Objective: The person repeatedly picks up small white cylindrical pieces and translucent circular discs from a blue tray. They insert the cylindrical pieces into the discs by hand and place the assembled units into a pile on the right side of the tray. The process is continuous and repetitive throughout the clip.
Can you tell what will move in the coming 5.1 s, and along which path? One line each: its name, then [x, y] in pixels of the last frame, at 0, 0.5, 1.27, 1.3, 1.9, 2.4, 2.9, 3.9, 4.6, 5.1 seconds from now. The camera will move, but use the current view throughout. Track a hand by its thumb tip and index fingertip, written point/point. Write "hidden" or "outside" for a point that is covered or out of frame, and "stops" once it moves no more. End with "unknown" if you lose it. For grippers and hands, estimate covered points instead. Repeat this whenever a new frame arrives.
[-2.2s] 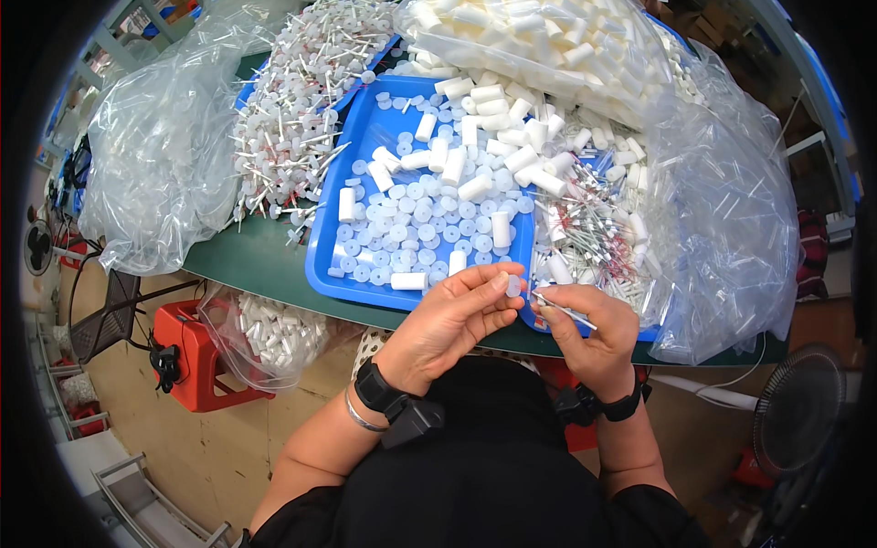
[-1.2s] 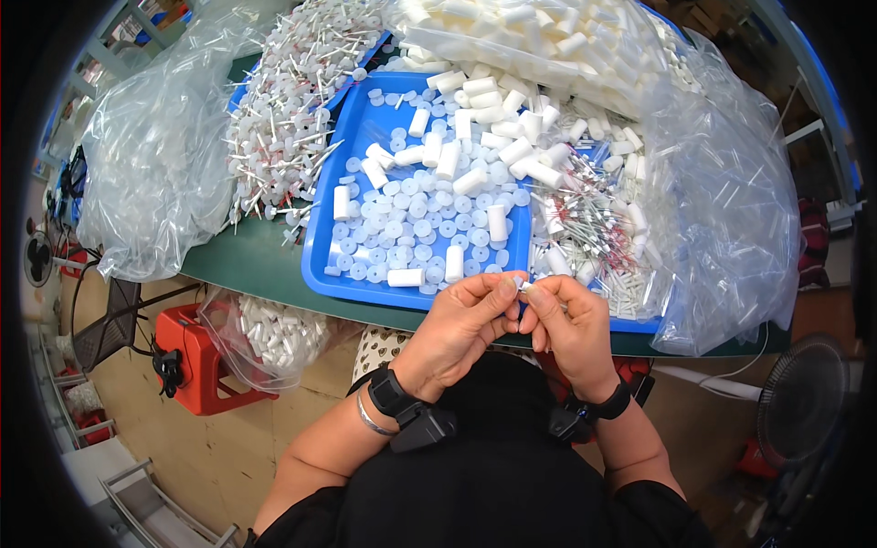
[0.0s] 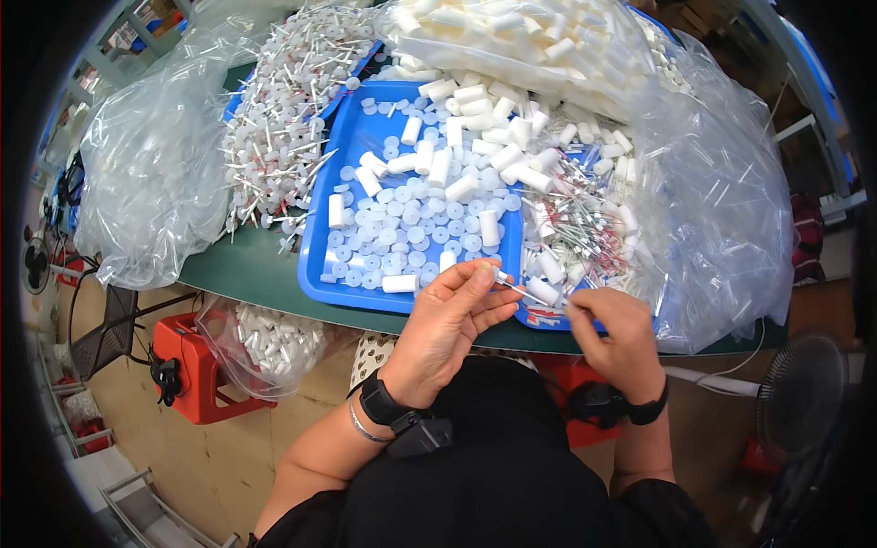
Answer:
translucent disc: hidden hidden hidden hidden [502, 267] [507, 287] [511, 287] [489, 272] [486, 267] [498, 264]
thin white pin with wire: hidden hidden hidden hidden [592, 271] [570, 277] [523, 291] [512, 297] [512, 287] [526, 282]
left hand: [483, 267]/[497, 265] [485, 274]/[501, 268] [440, 237]/[440, 212] [462, 256]/[462, 233] [492, 265]/[508, 250] [494, 283]/[515, 276] [499, 289]/[515, 285] [477, 269]/[495, 270] [476, 265]/[492, 264] [487, 263]/[504, 262]
right hand: [576, 309]/[579, 305] [549, 302]/[552, 300] [594, 249]/[598, 241] [596, 249]/[600, 241] [585, 276]/[581, 268] [557, 283]/[557, 273] [533, 303]/[538, 294] [633, 288]/[628, 281] [639, 277]/[638, 274] [557, 308]/[558, 297]

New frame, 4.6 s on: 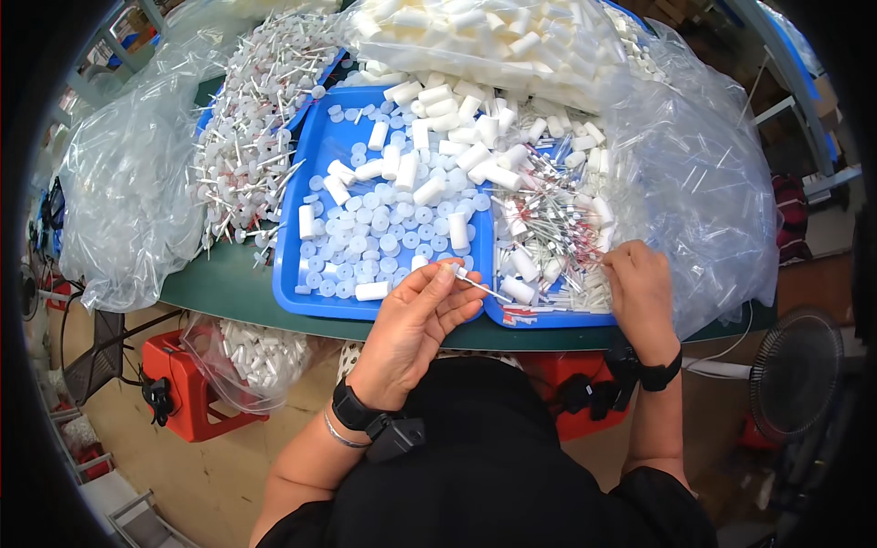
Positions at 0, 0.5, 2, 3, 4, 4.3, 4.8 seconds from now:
thin white pin with wire: hidden hidden hidden [538, 275] [539, 274] [540, 274] [494, 287]
white plastic cylinder: [458, 230] [458, 230] [451, 236] [428, 244] stops
left hand: [445, 268]/[462, 266] [455, 266]/[473, 263] [452, 272]/[455, 256] [449, 267]/[474, 269] [455, 273]/[484, 270] [452, 271]/[479, 267] [464, 281]/[482, 279]
right hand: [616, 269]/[615, 266] [531, 306]/[531, 295] [554, 268]/[552, 251] [529, 283]/[523, 271] [532, 281]/[526, 271] [531, 280]/[527, 267] [504, 298]/[506, 289]

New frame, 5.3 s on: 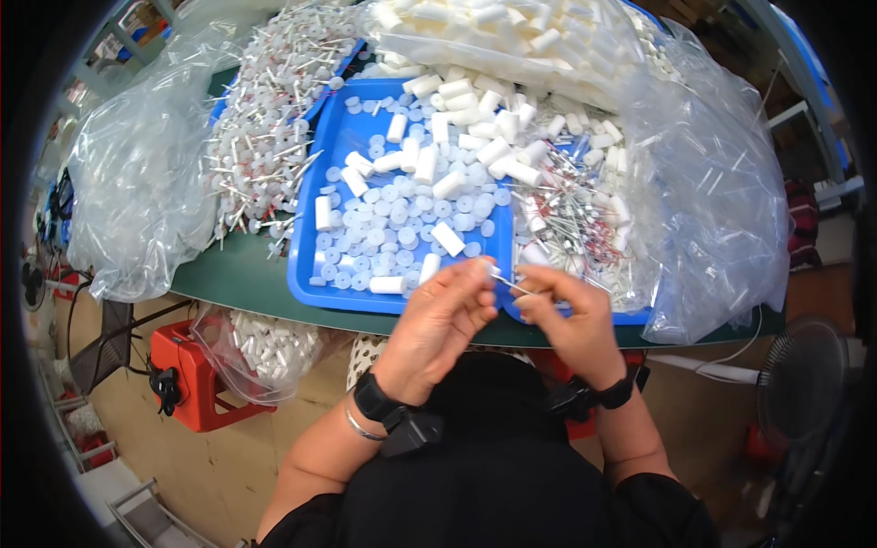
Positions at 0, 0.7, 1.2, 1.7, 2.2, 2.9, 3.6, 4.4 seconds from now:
translucent disc: [489, 270] [469, 264] [477, 265] [480, 263] [491, 267] [500, 271] hidden hidden
thin white pin with wire: [511, 284] [493, 289] [501, 288] [506, 283] [517, 285] [521, 279] hidden hidden
left hand: [472, 264]/[489, 267] [454, 259]/[477, 252] [461, 259]/[484, 254] [467, 259]/[485, 252] [480, 265]/[496, 255] [494, 276]/[509, 257] [268, 134]/[296, 123] [416, 232]/[419, 217]
right hand: [528, 295]/[525, 285] [586, 304]/[592, 299] [567, 302]/[568, 297] [578, 300]/[575, 297] [557, 307]/[560, 300] [537, 291]/[535, 295] [614, 245]/[613, 237] [600, 243]/[607, 238]

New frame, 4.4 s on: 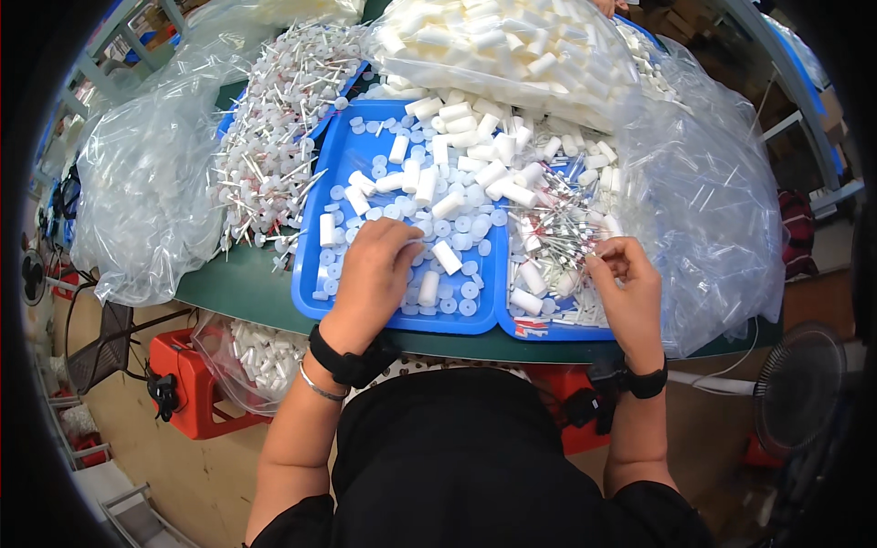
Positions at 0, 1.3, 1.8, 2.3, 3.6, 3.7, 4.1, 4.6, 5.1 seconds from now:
translucent disc: hidden [489, 297] [494, 298] [486, 296] [475, 282] [475, 282] [493, 294] [300, 172] hidden
thin white pin with wire: hidden [544, 286] [506, 304] [507, 319] [503, 296] [502, 296] [511, 302] [322, 164] hidden
left hand: [417, 250]/[420, 236] [477, 295]/[489, 281] [479, 299]/[494, 292] [473, 291]/[490, 289] [463, 278]/[479, 273] [463, 278]/[479, 273] [483, 296]/[498, 283] [303, 183]/[319, 168] [421, 266]/[431, 251]
right hand: [593, 262]/[600, 256] [525, 293]/[531, 284] [510, 319]/[512, 314] [529, 310]/[529, 299] [540, 316]/[544, 307] [539, 313]/[545, 305] [522, 315]/[525, 310] [571, 257]/[576, 246] [592, 250]/[592, 244]

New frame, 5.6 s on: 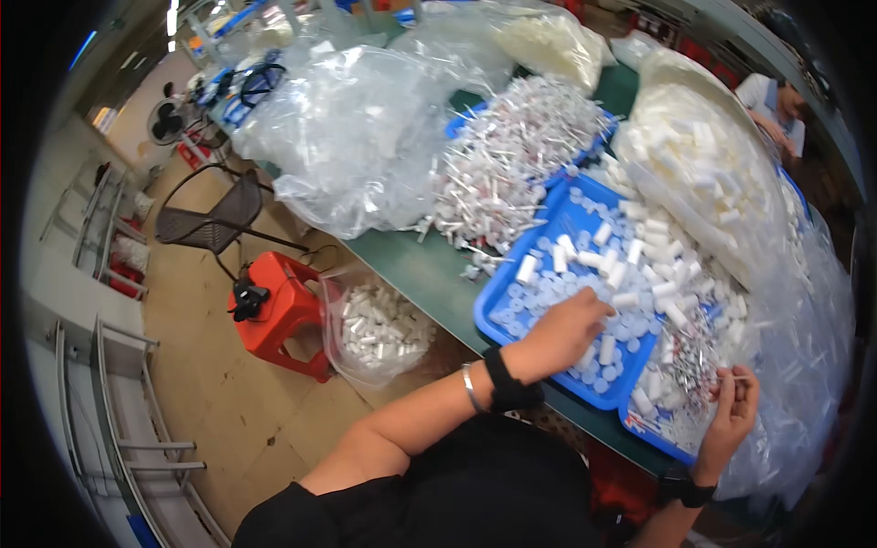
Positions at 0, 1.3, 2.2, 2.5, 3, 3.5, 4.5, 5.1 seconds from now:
thin white pin with wire: [736, 378] [664, 394] [633, 388] [630, 388] [625, 390] [628, 387] [637, 395] hidden
left hand: [600, 329]/[609, 315] [616, 362]/[625, 364] [619, 375]/[628, 376] [622, 379]/[629, 382] [614, 355]/[621, 363] [616, 356]/[625, 360] [623, 375]/[633, 370] [532, 212]/[547, 213]
right hand: [731, 378]/[732, 368] [658, 395]/[663, 386] [633, 402]/[638, 394] [631, 398]/[637, 391] [663, 430]/[666, 426] [672, 422]/[676, 420] [642, 404]/[642, 401] [699, 382]/[702, 373]

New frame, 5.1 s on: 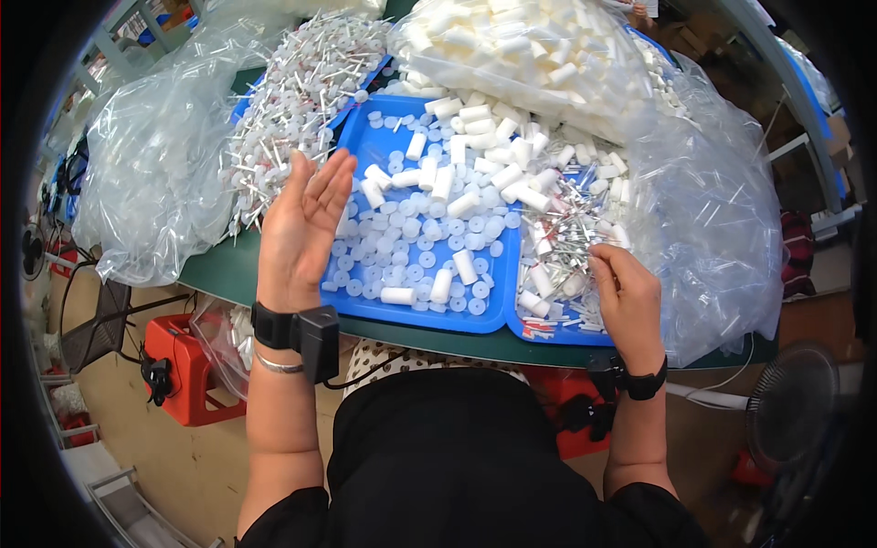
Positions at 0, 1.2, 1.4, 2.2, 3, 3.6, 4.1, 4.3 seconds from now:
translucent disc: hidden hidden [452, 247] [502, 296] [504, 303] [515, 306] [511, 303] [504, 297]
thin white pin with wire: hidden hidden hidden [591, 297] [566, 290] [546, 315] [539, 311] [515, 302]
left hand: [312, 160]/[336, 153] [431, 233]/[433, 216] [450, 242]/[453, 230] [491, 281]/[514, 283] [494, 291]/[515, 288] [501, 299]/[518, 297] stops
right hand: [598, 264]/[597, 252] [579, 295]/[574, 286] [585, 286]/[588, 272] [575, 303]/[575, 288] [558, 299]/[551, 288] [533, 321]/[537, 315] [526, 315]/[526, 312] [521, 310]/[520, 308]

